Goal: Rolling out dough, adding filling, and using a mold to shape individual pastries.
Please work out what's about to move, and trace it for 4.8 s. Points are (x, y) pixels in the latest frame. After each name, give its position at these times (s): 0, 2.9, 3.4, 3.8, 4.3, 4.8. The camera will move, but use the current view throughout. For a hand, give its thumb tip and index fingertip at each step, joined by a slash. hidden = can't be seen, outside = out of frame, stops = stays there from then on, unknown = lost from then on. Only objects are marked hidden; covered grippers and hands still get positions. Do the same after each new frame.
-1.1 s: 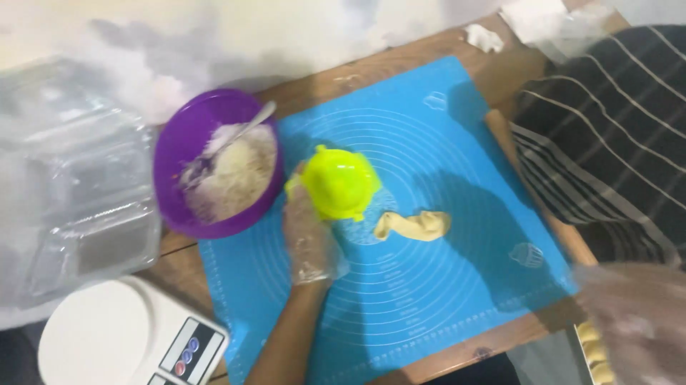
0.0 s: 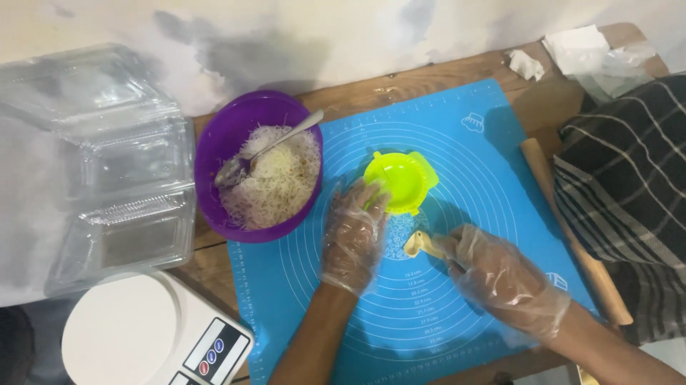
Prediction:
left hand: (386, 210)/(385, 188) (584, 249)/(588, 203) (592, 237)/(586, 184) (594, 219)/(588, 189) (604, 186)/(600, 184) (623, 164)/(607, 145)

